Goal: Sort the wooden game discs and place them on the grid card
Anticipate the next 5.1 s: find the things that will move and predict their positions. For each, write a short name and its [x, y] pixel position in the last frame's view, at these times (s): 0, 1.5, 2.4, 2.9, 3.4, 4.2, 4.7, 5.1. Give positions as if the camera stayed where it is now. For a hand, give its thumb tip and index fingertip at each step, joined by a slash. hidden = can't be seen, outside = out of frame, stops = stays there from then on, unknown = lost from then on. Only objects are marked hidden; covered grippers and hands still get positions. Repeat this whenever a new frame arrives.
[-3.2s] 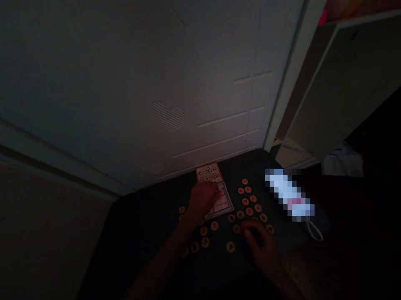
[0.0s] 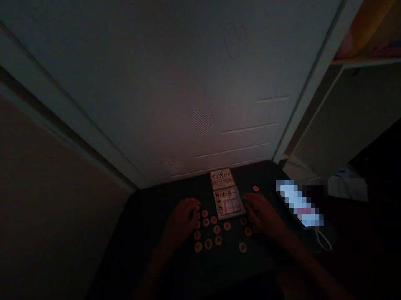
round wooden game disc: [209, 243] [209, 243] [209, 243] [209, 243] [209, 243] [209, 243] [218, 219] [228, 204]
left hand: [196, 210]/[202, 205] [192, 240]/[192, 240] [192, 241]/[192, 240] [192, 240]/[192, 239] stops
right hand: [249, 207]/[242, 198] [276, 230]/[274, 222] [272, 229]/[272, 221] [269, 231]/[266, 221] [225, 214]/[221, 215] [213, 252]/[210, 249] [222, 226]/[217, 222] [229, 208]/[227, 207]

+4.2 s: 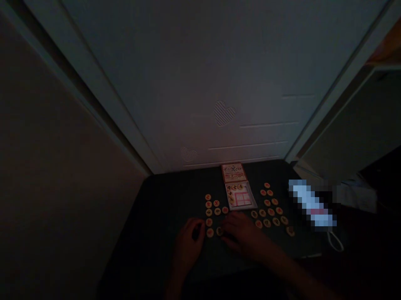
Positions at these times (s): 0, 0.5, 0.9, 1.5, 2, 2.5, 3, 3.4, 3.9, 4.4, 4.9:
round wooden game disc: [220, 231] [230, 209] [239, 197] [233, 198] [234, 200] [239, 198] [233, 197] [233, 201] [233, 201] [232, 201] hidden
left hand: [205, 225]/[206, 225] [204, 226]/[206, 225] [204, 223]/[205, 223] [204, 224]/[205, 225] [204, 224]/[206, 224] [202, 222]/[203, 221] [201, 223]/[202, 221] [202, 223]/[202, 221] [203, 222]/[203, 221] [230, 203]/[232, 200] [229, 203]/[232, 201]
right hand: [226, 238]/[222, 235] [234, 216]/[230, 212] [241, 201]/[238, 199] [234, 202]/[233, 202] [235, 206]/[235, 206] [241, 201]/[239, 200] [232, 200]/[231, 199] [234, 202]/[232, 203] [235, 201]/[233, 201] [239, 195]/[235, 195] [234, 199]/[231, 199]

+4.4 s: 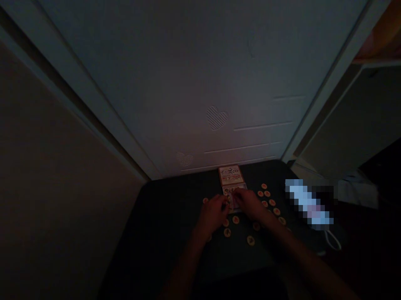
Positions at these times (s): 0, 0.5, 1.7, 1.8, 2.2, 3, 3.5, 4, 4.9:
round wooden game disc: hidden hidden [251, 216] [251, 216] [248, 219] [241, 227] [228, 203] [237, 185] [237, 184]
left hand: [226, 206]/[229, 203] [226, 206]/[229, 204] [242, 251]/[248, 248] [243, 252]/[249, 249] [244, 254]/[250, 252] [240, 235]/[240, 231] [229, 205]/[228, 203] [235, 187]/[236, 186] [233, 187]/[233, 188]
right hand: [236, 198]/[231, 198] [231, 201]/[228, 201] [257, 233]/[251, 228] [254, 225]/[250, 220] [249, 223]/[245, 222] [248, 235]/[243, 229] [257, 231]/[251, 222] [244, 189]/[242, 188] [243, 190]/[240, 188]

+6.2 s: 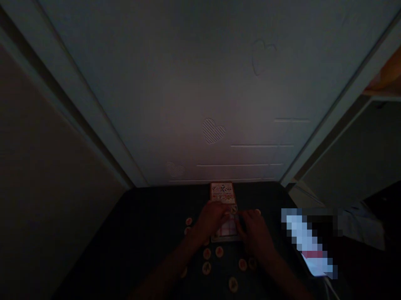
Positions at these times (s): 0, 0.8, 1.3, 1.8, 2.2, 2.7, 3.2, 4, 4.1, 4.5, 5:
left hand: [229, 216]/[230, 213] [227, 210]/[227, 211] [227, 214]/[229, 207] [226, 213]/[226, 207] [222, 213]/[223, 207] [168, 264]/[169, 261] [172, 264]/[172, 262] stops
right hand: [239, 220]/[237, 216] [240, 221]/[237, 219] [238, 212]/[233, 208] [237, 211]/[232, 208] [238, 214]/[235, 208] [270, 268]/[268, 259] [292, 291]/[290, 280] [279, 279]/[283, 267] [277, 272]/[280, 262] [275, 264]/[276, 261] [276, 264]/[277, 261]

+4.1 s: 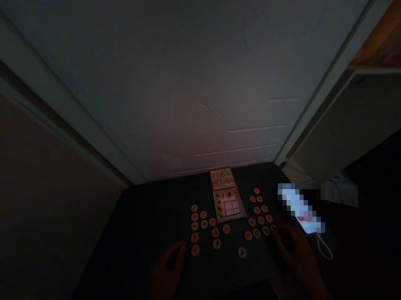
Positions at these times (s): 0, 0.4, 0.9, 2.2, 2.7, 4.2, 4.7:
round wooden game disc: [274, 228] [274, 228] [272, 229] [247, 238] [235, 254] [225, 211] [228, 216]
left hand: [184, 247]/[184, 246] [184, 247]/[185, 246] [184, 247]/[185, 245] [215, 251]/[215, 247] [236, 253]/[234, 247] [188, 242]/[190, 241] [216, 209]/[224, 204]
right hand: [277, 237]/[279, 229] [275, 231]/[275, 229] [275, 231]/[276, 228] [250, 246]/[248, 234] [240, 264]/[235, 251] [229, 211]/[224, 212] [236, 211]/[230, 208]

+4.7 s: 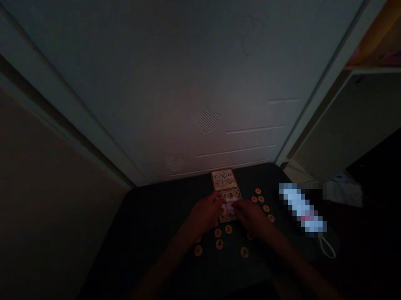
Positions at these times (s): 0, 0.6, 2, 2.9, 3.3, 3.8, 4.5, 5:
round wooden game disc: [254, 222] [254, 222] [254, 222] [253, 222] [252, 220] [237, 227] [238, 215] [235, 214]
left hand: [218, 209]/[226, 205] [216, 213]/[225, 207] [197, 216]/[201, 212] [220, 234]/[225, 229] [218, 232]/[222, 227] [234, 227]/[235, 225] [231, 219]/[233, 216] [231, 219]/[231, 220]
right hand: [237, 211]/[231, 208] [236, 215]/[230, 215] [271, 234]/[267, 227] [255, 225]/[253, 227] [254, 222]/[252, 223] [242, 235]/[234, 225] [244, 215]/[240, 211] [239, 215]/[235, 214]

